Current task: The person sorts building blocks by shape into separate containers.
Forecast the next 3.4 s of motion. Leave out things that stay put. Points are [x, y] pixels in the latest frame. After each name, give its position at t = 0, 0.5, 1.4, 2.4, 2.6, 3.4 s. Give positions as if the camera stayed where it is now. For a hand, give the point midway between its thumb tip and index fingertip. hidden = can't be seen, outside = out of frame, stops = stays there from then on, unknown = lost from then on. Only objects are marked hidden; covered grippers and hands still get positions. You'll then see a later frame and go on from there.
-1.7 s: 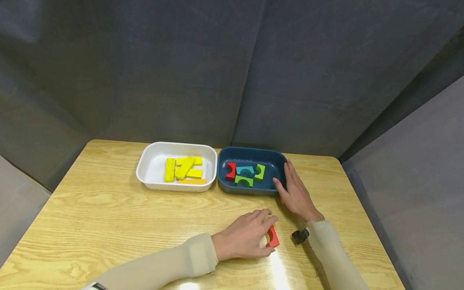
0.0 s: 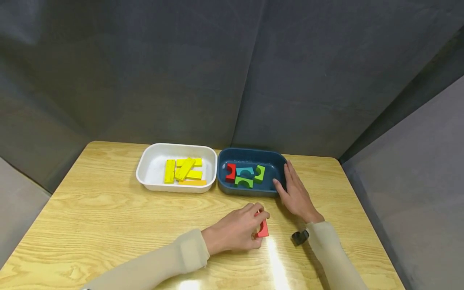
red arch-shaped block: [264, 227] [260, 223] [257, 194] [256, 174] [255, 171] [252, 164]
left hand: [271, 226] [268, 220] [264, 192] [264, 174] [263, 171] [260, 164]

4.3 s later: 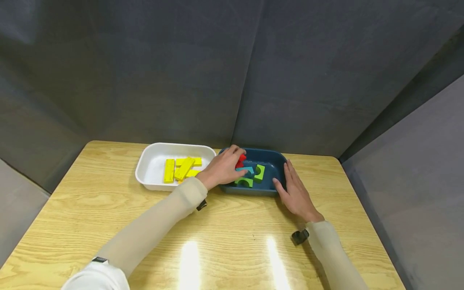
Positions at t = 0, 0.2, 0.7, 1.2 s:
left hand: [253, 162] [249, 163] [239, 170] [227, 183]

